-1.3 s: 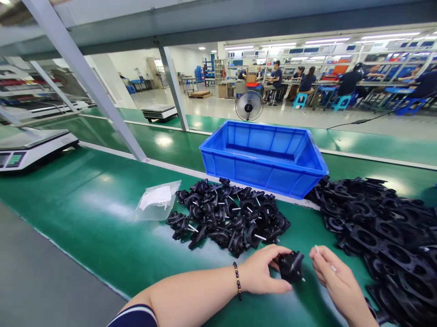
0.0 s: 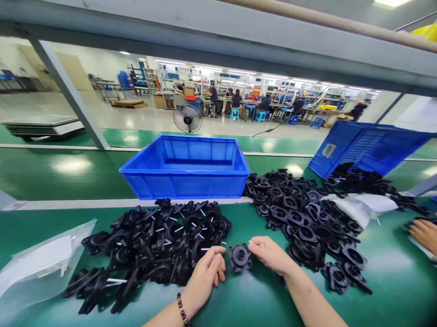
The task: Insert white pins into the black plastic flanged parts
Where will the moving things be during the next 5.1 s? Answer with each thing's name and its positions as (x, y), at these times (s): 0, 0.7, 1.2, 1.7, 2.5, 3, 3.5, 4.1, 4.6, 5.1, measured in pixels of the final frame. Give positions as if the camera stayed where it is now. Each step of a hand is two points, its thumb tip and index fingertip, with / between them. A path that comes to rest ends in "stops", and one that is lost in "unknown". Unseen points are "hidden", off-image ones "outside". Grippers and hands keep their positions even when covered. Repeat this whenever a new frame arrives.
black plastic flanged part: (240, 257) (258, 260) (240, 263) (221, 252) stops
black plastic flanged part: hidden hidden hidden hidden hidden (278, 282) (257, 269) (237, 257) (237, 265) (242, 261)
bunch of white pins: (259, 244) (255, 244) (252, 244) (251, 243) (248, 247) (256, 245) (251, 248) (245, 252) (251, 260) (254, 241)
left hand: (220, 253)/(225, 253) (225, 259)/(225, 273) (228, 265)/(226, 278) (232, 300)/(249, 284) (233, 295)/(243, 260) (233, 286)/(242, 277) (234, 286)/(242, 278) (233, 285)/(241, 269) (235, 285)/(240, 266) (236, 289)/(242, 278)
right hand: (248, 242)/(258, 251) (254, 239)/(258, 250) (244, 244)/(253, 253) (245, 242)/(246, 247) (243, 246)/(242, 250) (250, 244)/(254, 253) unknown

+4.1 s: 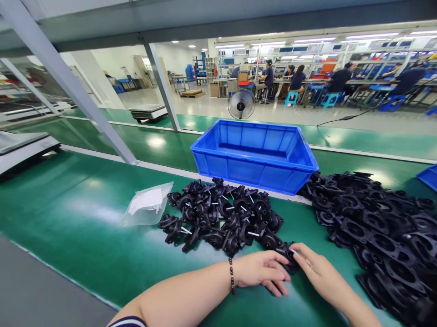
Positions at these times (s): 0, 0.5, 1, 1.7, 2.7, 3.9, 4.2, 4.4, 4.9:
black plastic flanged part: (288, 253) (289, 261) (294, 261) (294, 261) (294, 261) (294, 261) (294, 261) (294, 261) (287, 275)
bunch of white pins: (296, 253) (304, 263) (307, 245) (335, 248) (325, 244) (317, 244) (320, 242) (311, 245) (296, 265)
left hand: (286, 279)/(290, 267) (288, 281)/(289, 264) (289, 284)/(291, 276) (290, 284)/(290, 277) (291, 283)/(290, 275) (290, 284)/(291, 277) (290, 283)/(290, 274) (290, 282)/(289, 260) (283, 281)/(288, 266)
right hand: (294, 255)/(291, 256) (289, 263)/(296, 273) (302, 244)/(310, 255) (331, 231)/(328, 242) (319, 238)/(315, 239) (313, 240)/(307, 239) (316, 240)/(310, 242) (309, 243)/(305, 248) (294, 258)/(297, 271)

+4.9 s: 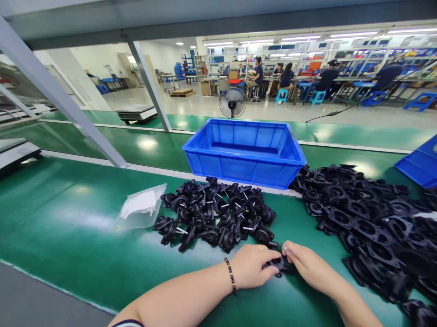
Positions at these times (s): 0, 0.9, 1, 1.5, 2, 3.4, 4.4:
black plastic flanged part: (280, 264) (280, 277) (282, 275) (277, 253) (277, 257) (277, 255) (279, 258)
bunch of white pins: (288, 254) (304, 233) (302, 233) (299, 238) (295, 248) (297, 258) (295, 258)
left hand: (277, 271)/(281, 256) (279, 278)/(274, 268) (280, 273)/(273, 265) (268, 247)/(272, 257) (270, 249)/(278, 259) (273, 257)/(271, 258) (276, 262)/(269, 260)
right hand: (286, 249)/(290, 260) (297, 232)/(303, 240) (296, 232)/(301, 240) (294, 238)/(301, 246) (293, 248)/(297, 258) (290, 258)/(298, 271) (288, 258)/(297, 271)

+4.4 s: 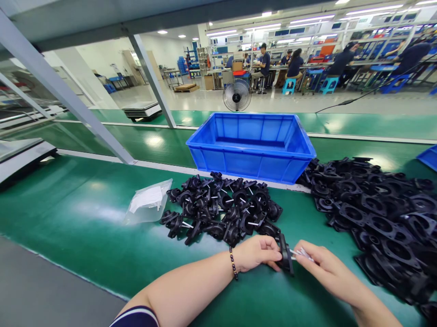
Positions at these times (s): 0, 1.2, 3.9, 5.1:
black plastic flanged part: (285, 254) (285, 268) (259, 215) (259, 215)
black plastic flanged part: hidden hidden (304, 223) (299, 239)
bunch of white pins: (302, 254) (305, 235) (326, 221) (308, 227)
left hand: (283, 258)/(275, 255) (292, 285)/(293, 259) (287, 277)/(285, 234) (272, 244)/(266, 222)
right hand: (295, 254)/(304, 267) (300, 235)/(305, 247) (324, 221)/(316, 223) (305, 229)/(298, 228)

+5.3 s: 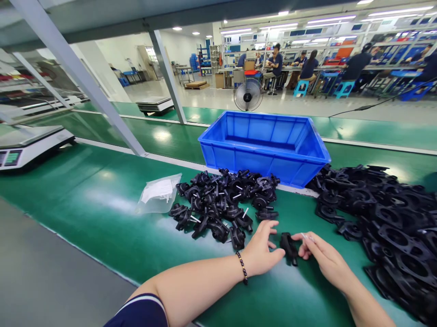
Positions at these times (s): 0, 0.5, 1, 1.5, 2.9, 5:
black plastic flanged part: (290, 248) (281, 248) (281, 250) (286, 245) (286, 243) (291, 249)
bunch of white pins: (307, 239) (302, 240) (307, 240) (308, 245) (299, 246) (316, 232)
left hand: (283, 252)/(278, 223) (287, 264)/(281, 228) (286, 250)/(282, 241) (285, 253)/(286, 234) (286, 256)/(293, 234) (282, 242)/(281, 234)
right hand: (305, 238)/(295, 240) (299, 240)/(298, 254) (302, 240)/(302, 247) (302, 245)/(306, 255) (296, 248)/(301, 259) (312, 234)/(307, 236)

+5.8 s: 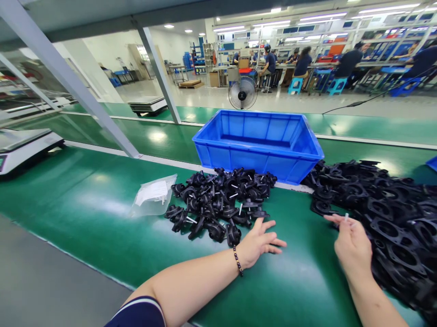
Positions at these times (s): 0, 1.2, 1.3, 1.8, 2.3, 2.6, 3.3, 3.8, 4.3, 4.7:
black plastic flanged part: hidden (277, 231) (255, 222) stops
black plastic flanged part: hidden (304, 213) (304, 213) (295, 221) (281, 254) (287, 256) (284, 241) (284, 241) (285, 243) (289, 252)
black plastic flanged part: hidden (327, 225) (327, 225) (313, 234) (299, 242) (307, 234) stops
bunch of white pins: (345, 218) (299, 233) (303, 235) (314, 223) (300, 229) (324, 226) (304, 248) (302, 249) (299, 250) (310, 243)
left hand: (280, 237)/(273, 217) (288, 265)/(296, 260) (288, 267)/(296, 252) (281, 249)/(278, 220) (288, 264)/(284, 249) (287, 255)/(280, 250) (283, 241)/(280, 240) (283, 241)/(278, 238) (284, 244)/(278, 240) (283, 255)/(284, 248)
right hand: (341, 222)/(331, 218) (302, 234)/(294, 232) (303, 235)/(295, 231) (311, 224)/(302, 220) (300, 234)/(291, 228) (317, 228)/(311, 226) (297, 248)/(296, 256) (297, 249)/(297, 257) (295, 250)/(294, 256) (300, 244)/(297, 241)

